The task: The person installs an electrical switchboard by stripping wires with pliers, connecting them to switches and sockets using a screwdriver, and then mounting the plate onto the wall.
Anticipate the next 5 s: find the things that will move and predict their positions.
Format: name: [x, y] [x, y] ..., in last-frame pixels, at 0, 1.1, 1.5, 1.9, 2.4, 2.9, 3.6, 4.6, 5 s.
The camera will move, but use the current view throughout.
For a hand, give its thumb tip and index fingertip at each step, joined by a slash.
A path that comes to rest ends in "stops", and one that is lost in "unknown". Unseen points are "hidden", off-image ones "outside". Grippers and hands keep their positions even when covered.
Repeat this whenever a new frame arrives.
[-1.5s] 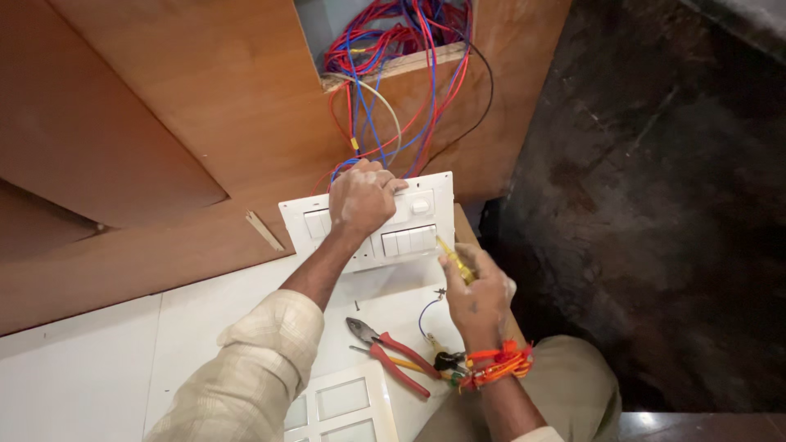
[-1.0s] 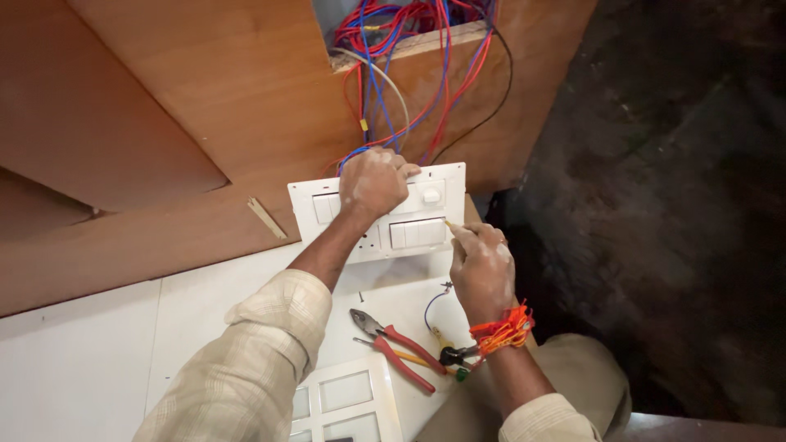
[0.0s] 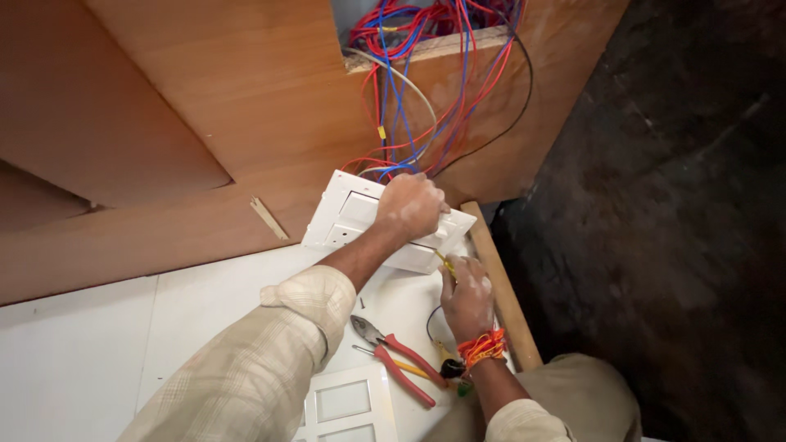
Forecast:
yellow tester screwdriver: [448, 266] [439, 255] [438, 253] [454, 238] [453, 261] [463, 267] [452, 253] [442, 274] [440, 276]
small white switch module: [430, 262] [425, 255] [427, 253] [426, 255] [425, 258] [426, 256] [424, 260] [430, 266] [428, 278]
right hand: [442, 268]/[447, 259] [437, 264]/[443, 254] [437, 266]/[440, 251] [455, 239]/[458, 230] [454, 267]/[453, 258] [453, 272]/[458, 261] [457, 255]/[454, 247] [431, 282]/[444, 253] [421, 280]/[443, 270]

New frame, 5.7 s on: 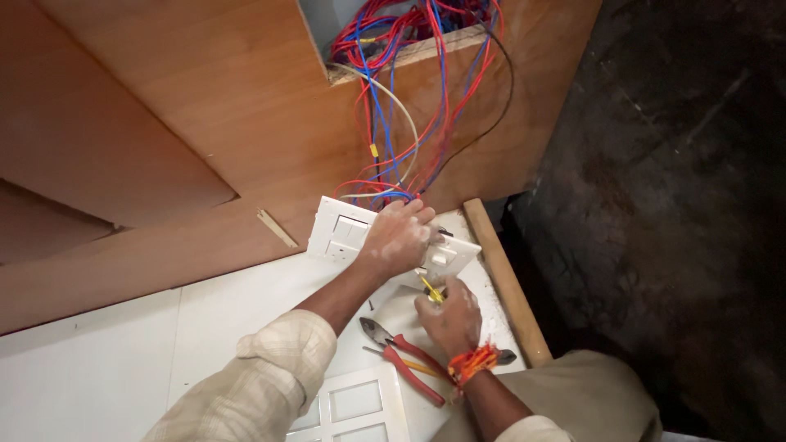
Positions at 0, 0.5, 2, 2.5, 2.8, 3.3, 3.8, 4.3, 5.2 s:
white switchboard plate: [393, 242] [412, 252] [409, 253] [420, 277] [423, 282] [423, 280] [410, 289] [413, 300] [422, 292]
yellow tester screwdriver: [432, 291] [458, 303] [464, 284] [421, 215] [404, 227] [447, 331] [502, 286] [500, 267] hidden
beige cable: [407, 115] [407, 115] [407, 115] [424, 127] [405, 134] [388, 167] [447, 148] [444, 145] [442, 141]
left hand: [437, 241]/[430, 239] [406, 294]/[399, 291] [411, 286]/[423, 284] [414, 318]/[416, 320] [417, 320]/[422, 320] [416, 310]/[416, 313] [395, 325]/[396, 328] [396, 334]/[400, 334] [390, 333]/[399, 327]
right hand: [422, 296]/[438, 283] [452, 313]/[461, 302] [441, 274]/[445, 275] [390, 204]/[405, 221] [371, 225]/[374, 241] [451, 295]/[451, 328] [464, 284]/[468, 282] [480, 259]/[491, 260] [484, 263]/[475, 254]

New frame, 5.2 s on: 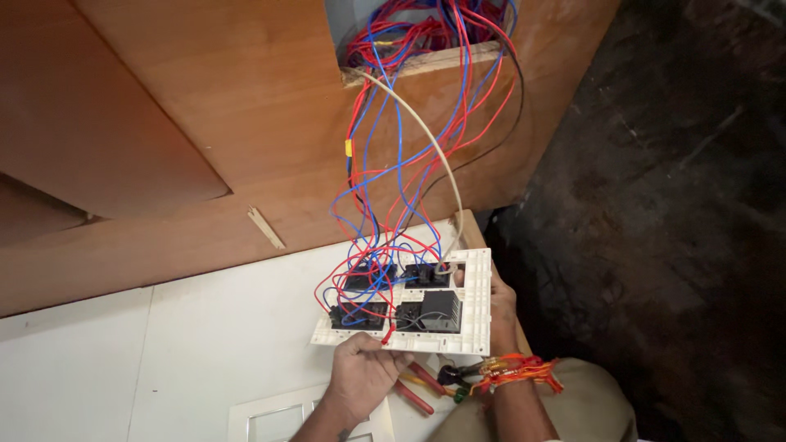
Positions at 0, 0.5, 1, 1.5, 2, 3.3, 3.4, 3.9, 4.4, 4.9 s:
white switchboard plate: [409, 300] [417, 305] [413, 304] [374, 254] [388, 268] [422, 261] [420, 257] [425, 257] [419, 259] [414, 258]
yellow tester screwdriver: hidden hidden [508, 279] [476, 299] [495, 290] [504, 295] [498, 291] [505, 292] [495, 290] [490, 274]
beige cable: [436, 147] [431, 145] [430, 140] [383, 135] [409, 133] [400, 118] stops
left hand: [375, 341]/[385, 335] [378, 340]/[400, 325] [376, 339]/[401, 321] [352, 301]/[365, 290] [368, 310]/[383, 300] [365, 255]/[321, 233] [366, 253]/[321, 232] [368, 251]/[322, 230] [368, 254]/[313, 231] [365, 255]/[319, 246]
right hand: [471, 272]/[462, 262] [495, 266]/[476, 268] [481, 275]/[474, 263] [459, 297]/[453, 297] [470, 286]/[500, 263] [479, 278]/[493, 272] [475, 275]/[490, 271] [445, 272]/[510, 260] [436, 269]/[509, 264] [430, 257]/[507, 247]

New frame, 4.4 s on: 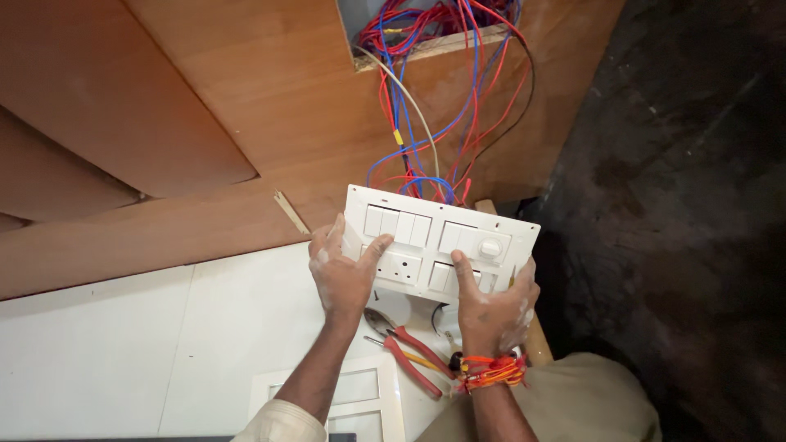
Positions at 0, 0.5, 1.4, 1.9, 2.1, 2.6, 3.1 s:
yellow tester screwdriver: [512, 279] [507, 263] [504, 259] [508, 263] [505, 269] [511, 280] [518, 285]
left hand: [389, 240]/[339, 218] [386, 241]/[343, 232] [377, 235]/[340, 247] [385, 242]/[349, 260] [385, 245]/[343, 263] [387, 244]/[346, 261] [392, 242]/[350, 257]
right hand: [453, 256]/[527, 256] [447, 245]/[525, 238] [444, 234]/[527, 260] [446, 247]/[529, 250] [445, 257]/[525, 252] [461, 262]/[516, 253] [474, 265]/[525, 261]

